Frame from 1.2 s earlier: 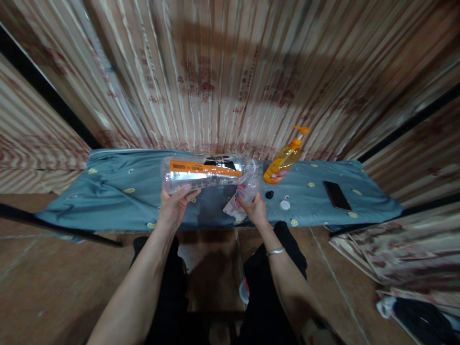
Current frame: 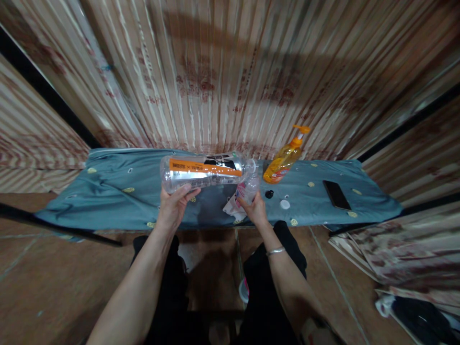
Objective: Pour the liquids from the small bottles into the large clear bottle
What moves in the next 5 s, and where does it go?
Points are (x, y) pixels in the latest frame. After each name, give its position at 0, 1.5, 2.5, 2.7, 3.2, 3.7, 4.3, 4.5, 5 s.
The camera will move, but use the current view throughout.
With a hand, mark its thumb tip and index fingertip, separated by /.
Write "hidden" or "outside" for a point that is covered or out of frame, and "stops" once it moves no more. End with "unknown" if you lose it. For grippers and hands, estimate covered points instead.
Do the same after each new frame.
left hand: (193, 185)/(179, 167) (192, 184)/(179, 168) (193, 183)/(178, 165) (193, 184)/(178, 166) (193, 184)/(179, 166) (194, 184)/(179, 167) (194, 184)/(182, 173) (192, 183)/(181, 174) (183, 181)/(181, 175)

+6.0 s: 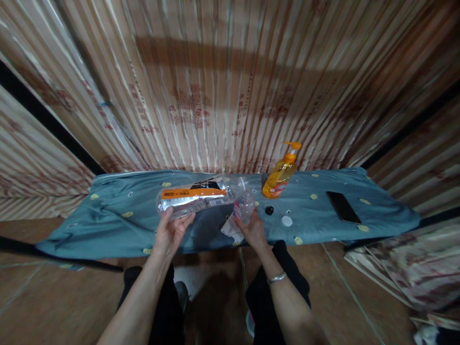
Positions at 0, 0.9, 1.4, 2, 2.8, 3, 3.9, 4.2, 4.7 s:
left hand: (176, 204)/(176, 196) (175, 205)/(173, 200) (175, 206)/(175, 197) (177, 200)/(174, 191) (179, 198)/(177, 190) (181, 199)/(179, 192) (187, 208)/(180, 202) stops

